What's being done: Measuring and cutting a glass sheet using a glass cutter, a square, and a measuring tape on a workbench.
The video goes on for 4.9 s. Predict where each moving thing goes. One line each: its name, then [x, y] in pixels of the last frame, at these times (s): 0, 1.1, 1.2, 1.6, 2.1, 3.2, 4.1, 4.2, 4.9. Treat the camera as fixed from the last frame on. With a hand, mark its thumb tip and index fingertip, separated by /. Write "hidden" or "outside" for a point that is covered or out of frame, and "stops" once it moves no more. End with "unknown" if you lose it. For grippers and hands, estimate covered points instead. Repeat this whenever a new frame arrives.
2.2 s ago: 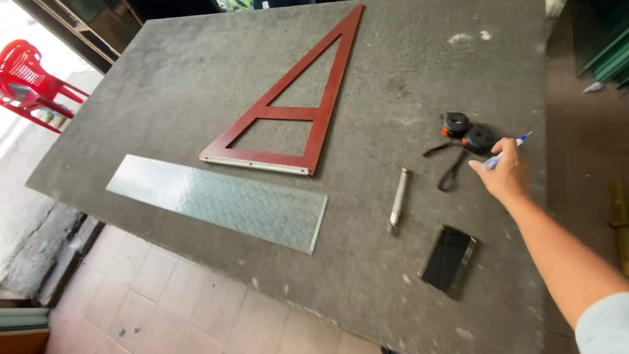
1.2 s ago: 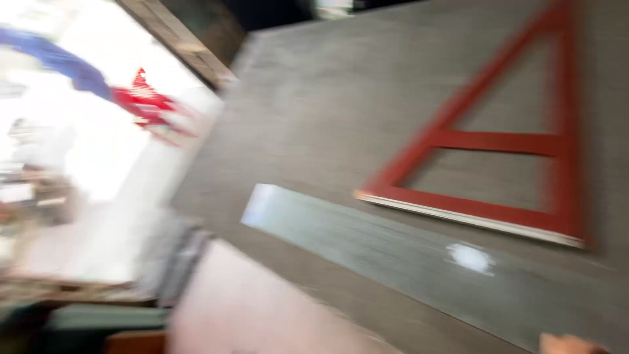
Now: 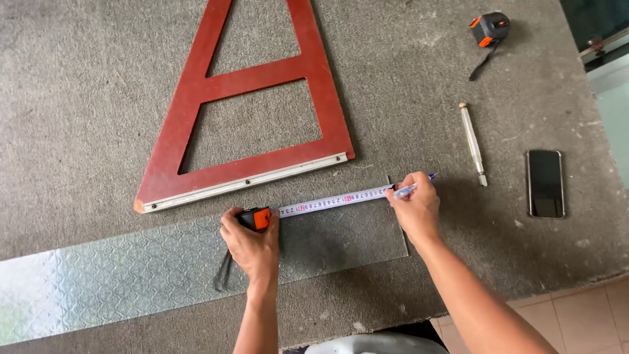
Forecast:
orange and black tape measure: [255, 219] [279, 215] [280, 215] [278, 216] [278, 216] [290, 252] [293, 267] [292, 267] [318, 263]
white and blue marker pen: [412, 188] [422, 214] [412, 221] [399, 220] [398, 217] [446, 320] [412, 275] [411, 273] [448, 321]
left hand: [277, 214]/[242, 209] [306, 208]/[257, 203] [306, 207]/[259, 203] [305, 207]/[265, 205] [306, 208]/[266, 206] [312, 244]/[277, 241] [318, 261]/[279, 259] [318, 260]/[280, 258] [343, 262]/[311, 275]
right hand: [388, 193]/[402, 188] [409, 206]/[398, 192] [391, 213]/[388, 203] [377, 204]/[377, 198] [379, 202]/[379, 197] [419, 306]/[421, 292] [395, 266]/[394, 262] [395, 265]/[393, 262] [427, 292]/[416, 274]

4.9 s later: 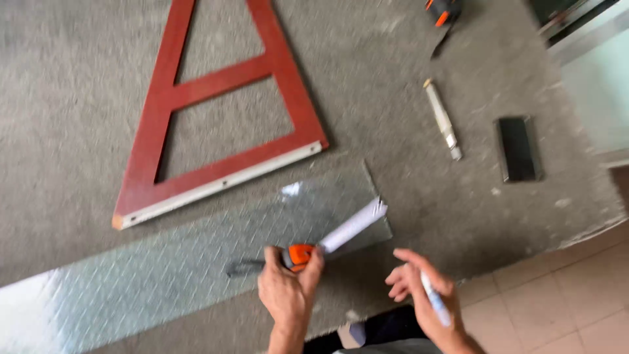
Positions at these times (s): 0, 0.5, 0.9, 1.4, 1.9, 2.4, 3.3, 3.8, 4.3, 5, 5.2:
red triangular glass-cutting square: [222, 82] [222, 82] [231, 72] [254, 151] [253, 185] [262, 178] [386, 137] hidden hidden [304, 165] [271, 183]
orange and black tape measure: [298, 257] [458, 176] [474, 91] [483, 88] stops
white and blue marker pen: [434, 298] [485, 158] [459, 81] [453, 79] stops
silver pen-style glass cutter: [442, 119] [442, 119] [442, 119] [431, 128] [407, 269] [385, 249] outside [598, 198] [534, 187] [584, 226] [531, 261]
black smartphone: [517, 148] [517, 148] [517, 148] [517, 148] [517, 148] [517, 148] [517, 148] [520, 120] [523, 92] [525, 97] [525, 97]
left hand: [321, 252]/[291, 269] [422, 185]/[388, 168] [285, 168]/[257, 136] [320, 275]/[291, 236] [309, 298]/[297, 257] [314, 284]/[300, 246] [524, 196]/[513, 152] unknown
right hand: [408, 270]/[396, 255] [459, 157]/[464, 137] [456, 90]/[470, 59] [436, 141]/[442, 116] [392, 282]/[389, 287] [369, 254]/[367, 256] outside [620, 193]/[610, 188] [548, 180]/[539, 183] [588, 237]/[577, 230] [516, 255]/[507, 249]

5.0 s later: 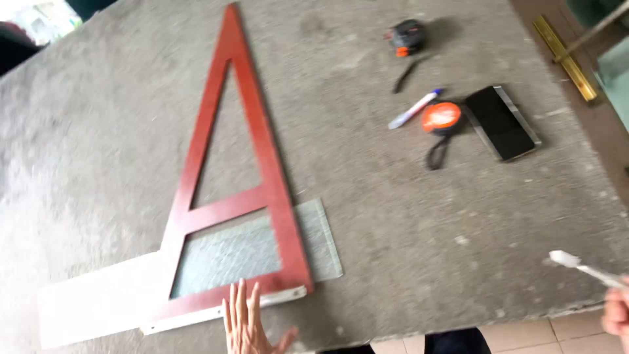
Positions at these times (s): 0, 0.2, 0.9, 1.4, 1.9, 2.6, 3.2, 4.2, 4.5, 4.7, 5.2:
red triangular glass-cutting square: [227, 207] [219, 216] [222, 211] [227, 208] [237, 208] [185, 103] [190, 100] stops
long patterned glass sheet: [192, 273] [192, 273] [192, 273] [192, 273] [192, 273] [192, 273] [189, 287] [191, 289] [204, 286] [185, 288] [185, 288]
white and blue marker pen: [416, 109] [416, 109] [416, 109] [416, 109] [416, 109] [416, 109] [416, 109] [416, 109] [416, 109] [416, 109] [394, 88]
silver pen-style glass cutter: [602, 276] [451, 323] [286, 238] [292, 234] [311, 340] [354, 264] [356, 283] [381, 213] [388, 195] [402, 187] [402, 187]
left hand: [302, 326]/[261, 284] [255, 329]/[215, 284] [250, 313]/[214, 267] [248, 312]/[213, 265] [250, 313]/[217, 268] [170, 196]/[159, 191] [252, 288]/[273, 290] [288, 286]/[313, 288] [303, 296]/[307, 301] [297, 280]/[291, 277] [354, 223]/[338, 193]
right hand: [592, 292]/[580, 281] [424, 312]/[417, 304] [270, 234]/[269, 235] [279, 226]/[278, 232] [295, 320]/[293, 326] [346, 277]/[340, 262] [323, 272]/[327, 280] [324, 222]/[336, 231] [374, 189]/[376, 194] [393, 156]/[388, 159] [393, 89]/[389, 86]

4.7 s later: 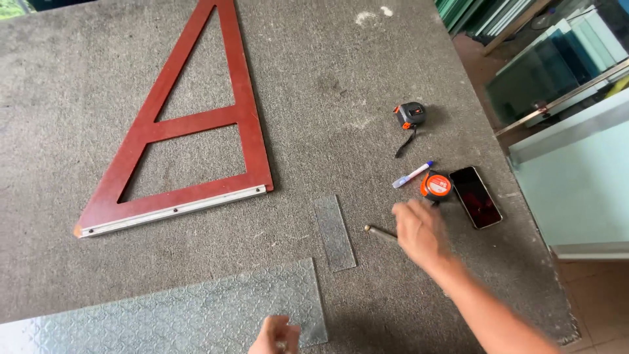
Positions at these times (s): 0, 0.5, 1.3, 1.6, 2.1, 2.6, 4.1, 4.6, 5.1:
orange and black tape measure: [436, 187] [436, 187] [436, 187] [436, 187] [432, 179] [292, 340] [196, 292] [196, 291] [205, 293]
white and blue marker pen: [413, 175] [403, 153] [356, 282] [458, 201] [440, 174] [317, 351] [327, 270] [315, 271] [321, 283]
left hand: [294, 326]/[286, 322] [365, 271]/[347, 240] [351, 278]/[362, 272] [312, 298]/[317, 287] outside/[295, 342] [265, 333]/[296, 312] [212, 293]/[201, 287] [203, 287]/[196, 286] [216, 308]/[204, 310]
right hand: [401, 213]/[396, 214] [408, 157]/[405, 153] [363, 282]/[356, 289] [459, 190]/[435, 206] [423, 186]/[434, 171] outside/[305, 342] [312, 268]/[318, 261] [303, 269]/[307, 269] [249, 265]/[248, 256]

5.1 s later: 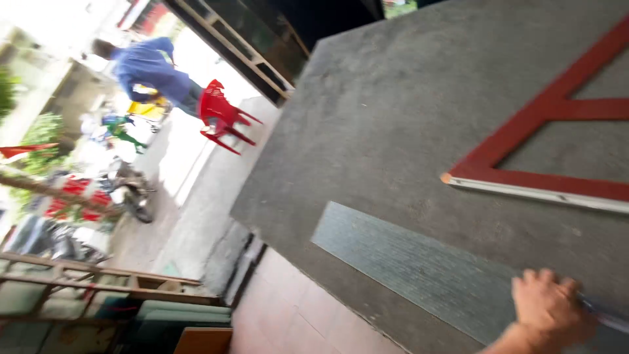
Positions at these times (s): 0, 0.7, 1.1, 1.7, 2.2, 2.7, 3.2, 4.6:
orange and black tape measure: [570, 281] [599, 295] [599, 294] [602, 293] [599, 292] outside outside outside
left hand: [588, 309]/[565, 300] [614, 314]/[588, 292] [613, 311]/[588, 290] [617, 312]/[589, 291] [613, 312]/[588, 291] outside outside outside
right hand: [624, 299]/outside outside outside outside outside outside outside outside

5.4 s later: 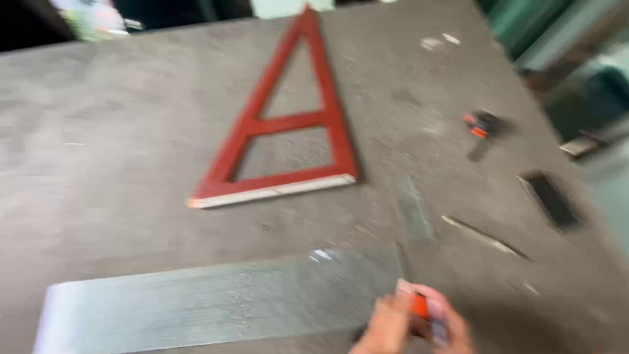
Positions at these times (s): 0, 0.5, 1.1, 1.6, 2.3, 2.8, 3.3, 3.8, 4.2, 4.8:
red triangular glass-cutting square: [290, 123] [290, 123] [332, 127] [354, 249] [354, 233] [355, 232] [359, 233] [364, 238] [367, 238] [371, 238]
orange and black tape measure: [420, 310] [486, 262] [580, 193] stops
white and blue marker pen: [437, 322] [497, 249] [548, 188] stops
silver pen-style glass cutter: [486, 238] [508, 245] [529, 252] [531, 350] [479, 339] [482, 334] [515, 340] [539, 321] [476, 285] [467, 274]

